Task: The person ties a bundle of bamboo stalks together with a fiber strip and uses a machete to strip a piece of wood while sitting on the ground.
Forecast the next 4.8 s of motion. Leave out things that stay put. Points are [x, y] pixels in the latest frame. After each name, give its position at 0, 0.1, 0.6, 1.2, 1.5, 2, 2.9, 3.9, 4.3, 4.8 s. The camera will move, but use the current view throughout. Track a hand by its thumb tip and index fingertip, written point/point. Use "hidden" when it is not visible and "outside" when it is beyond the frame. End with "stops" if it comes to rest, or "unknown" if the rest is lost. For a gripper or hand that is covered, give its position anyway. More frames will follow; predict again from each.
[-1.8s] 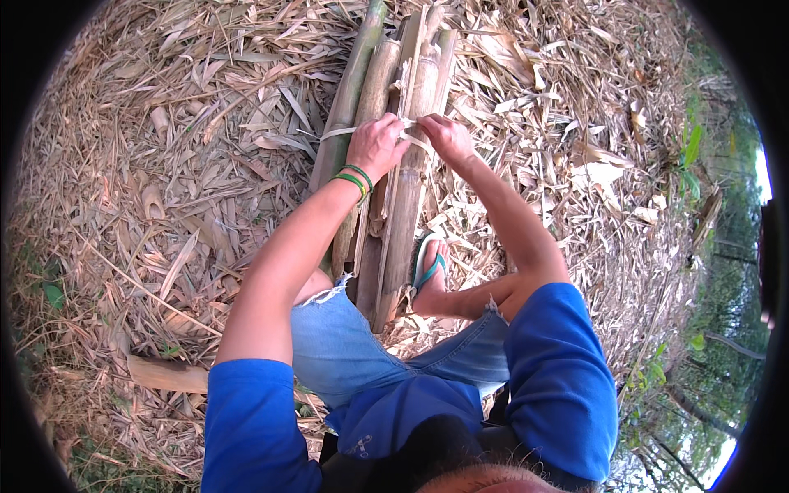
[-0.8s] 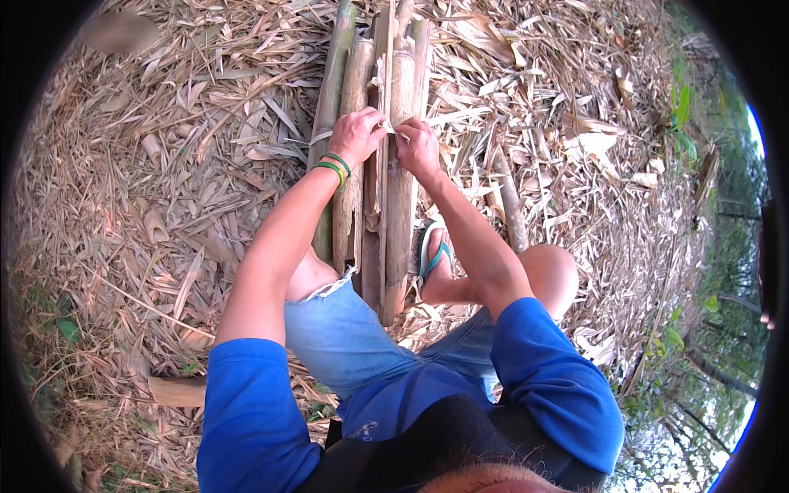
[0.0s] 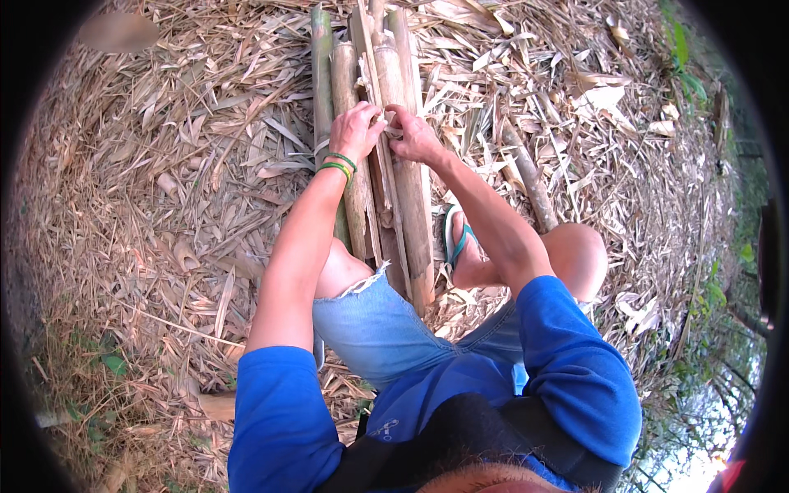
bundle of bamboo stalks: [376, 160] [376, 160] [376, 160] [376, 160] [376, 160] [376, 160] [376, 160] [376, 160] [380, 152] [390, 146]
pale fiber tie strip: [387, 124] [389, 123] [396, 131] [395, 130] [392, 130] [381, 126] [380, 127] [381, 128] [357, 133] [350, 130]
left hand: [384, 121]/[378, 112] [388, 121]/[384, 112] [388, 122]/[384, 114] [389, 120]/[382, 112] [389, 119]/[382, 110] [364, 124]/[357, 123] [371, 136]/[359, 136] [320, 120]/[318, 136] [319, 138]/[325, 150] [308, 135]/[317, 147]
right hand: [395, 140]/[389, 109] [397, 142]/[391, 111] [398, 153]/[398, 138] [397, 156]/[396, 137] [394, 156]/[394, 146] [382, 159]/[389, 157] [401, 145]/[403, 120] [428, 149]/[445, 153] [416, 153]/[420, 163] [412, 152]/[414, 169]

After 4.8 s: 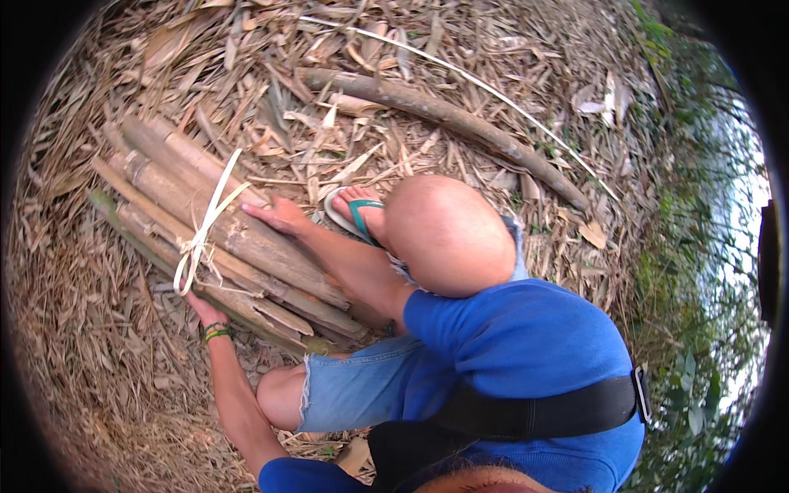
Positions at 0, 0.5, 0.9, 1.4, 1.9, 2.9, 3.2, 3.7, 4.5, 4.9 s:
bundle of bamboo stalks: [222, 234] [209, 213] [181, 143] [711, 245] [696, 258] [677, 327] [655, 322] [605, 307] [626, 287] [626, 287]
pale fiber tie strip: [197, 240] [196, 209] [104, 158] hidden [749, 182] [698, 259] [660, 295] [592, 303] [582, 296] [582, 296]
left hand: [179, 282]/[198, 269] [159, 260]/[173, 242] [80, 246]/[96, 196] unknown
right hand: [245, 209]/[273, 200] [250, 192]/[274, 167] [260, 125]/[320, 70] unknown

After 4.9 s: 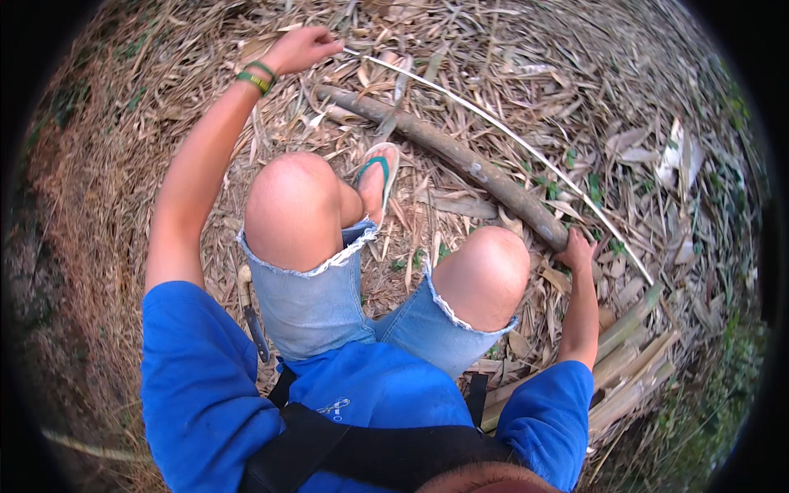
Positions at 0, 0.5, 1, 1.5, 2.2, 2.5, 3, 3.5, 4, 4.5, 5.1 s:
thick brown wooden branch: [459, 154] [464, 138] [446, 175] outside [309, 5] [296, 13] stops
machete with wooden handle: [251, 318] [251, 318] [251, 318] [251, 318] [251, 318] [251, 318] [251, 324] [257, 322] [248, 273] [253, 247] [257, 183]
thin bamboo strip: hidden hidden hidden hidden [211, 357] [211, 357] [211, 357] [211, 357] [211, 357] [211, 357] [196, 362]
left hand: [343, 47]/[329, 47] [330, 153]/[335, 159] [411, 138]/[425, 146] outside [268, 281]/[262, 281] [262, 333]/[252, 335] [262, 271]/[247, 269] [288, 268]/[278, 267] [296, 244]/[294, 235] [264, 315]/[258, 324] [257, 380]/[267, 384]
right hand: [558, 260]/[572, 228] [591, 248]/[599, 219] [548, 323]/[574, 282] [508, 1]/outside [462, 150]/[473, 153] [429, 135]/[437, 130] [346, 146]/[348, 141] [301, 221]/[305, 221] [287, 228]/[295, 234] [280, 212]/[287, 221] [286, 179]/[297, 181]

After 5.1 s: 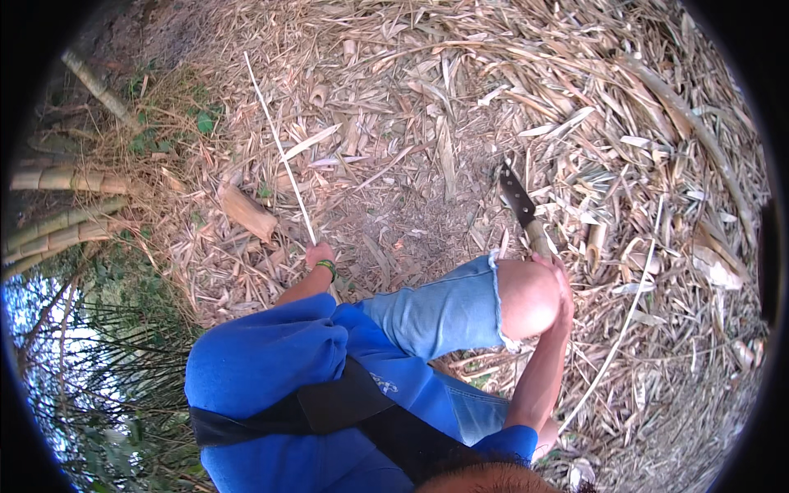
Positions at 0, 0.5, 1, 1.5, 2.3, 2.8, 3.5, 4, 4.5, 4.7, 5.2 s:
machete with wooden handle: [524, 212] [702, 211] hidden hidden hidden hidden hidden hidden hidden hidden hidden
thin bamboo strip: [286, 160] [242, 120] [169, 53] hidden hidden hidden hidden hidden hidden hidden hidden
left hand: [311, 240]/[312, 245] [246, 184]/[253, 185] [144, 40]/[155, 28] outside unknown
right hand: [536, 256]/[534, 255] [692, 303]/[674, 303] unknown

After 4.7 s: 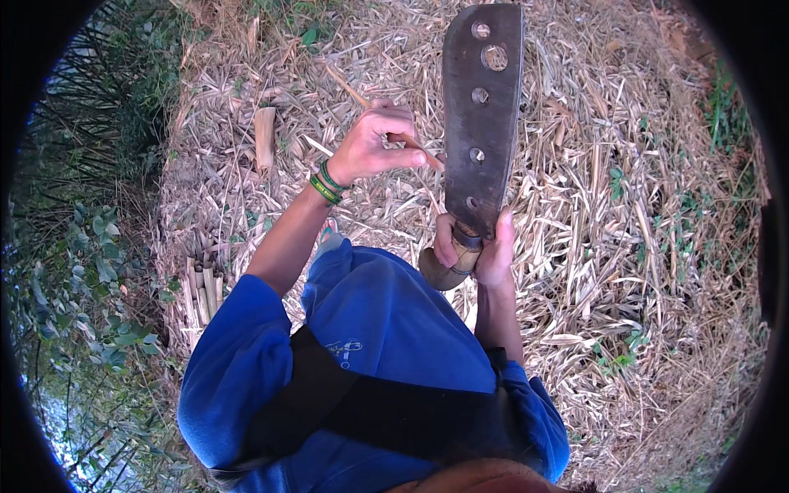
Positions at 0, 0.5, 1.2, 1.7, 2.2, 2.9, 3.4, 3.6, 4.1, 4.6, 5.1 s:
machete with wooden handle: [477, 160] [460, 151] [434, 129] [427, 122] [414, 121] [398, 112] [397, 114] [385, 112] [374, 114] [367, 117] [316, 139]
thin bamboo strip: [385, 120] [376, 119] [373, 124] [370, 122] [363, 121] [367, 119] [360, 106] [360, 111] [352, 118] [348, 122] [299, 127]
left hand: [426, 166]/[412, 155] [417, 153]/[409, 148] [408, 137]/[398, 143] [400, 128]/[387, 138] [374, 122]/[376, 130] [380, 119]/[367, 136] [370, 122]/[360, 95] [371, 124]/[366, 107] [356, 126]/[352, 108] [336, 150]/[331, 137] [294, 134]/[287, 126]
right hand: [516, 206]/[435, 209] [502, 175]/[429, 181] [472, 148]/[422, 178] [459, 133]/[411, 154] [450, 120]/[396, 146] [415, 119]/[392, 148] [423, 107]/[392, 129] [410, 110]/[382, 138] [400, 107]/[373, 139] [390, 109]/[372, 151] [335, 158]/[333, 150]

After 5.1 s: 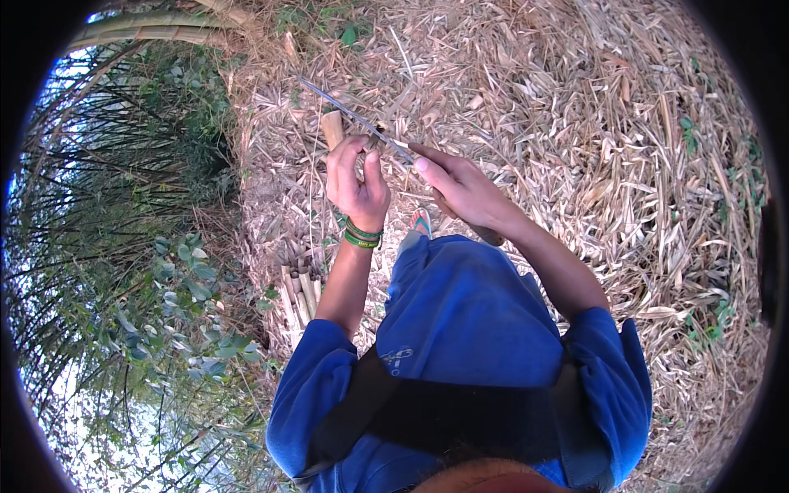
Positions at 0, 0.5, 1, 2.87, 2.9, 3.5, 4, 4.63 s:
machete with wooden handle: [394, 145] [396, 152] [380, 156] [370, 149] [384, 152] [378, 174] [377, 123] [349, 137]
thin bamboo strip: [374, 138] [368, 144] [360, 158] [350, 142] [351, 147] [337, 191] [343, 195] [336, 202]
left hand: [370, 146]/[361, 140] [358, 160]/[353, 154] [362, 160]/[346, 158] [329, 173]/[342, 189] [328, 175]/[342, 191] [316, 212]/[332, 230] [323, 218]/[334, 234] [313, 228]/[328, 239]
right hand: [419, 164]/[414, 153] [414, 151]/[407, 182] [397, 166]/[393, 174] [390, 158]/[394, 169] [397, 150]/[400, 165] [394, 184]/[412, 195] [365, 156]/[382, 135] [357, 171]/[361, 143]

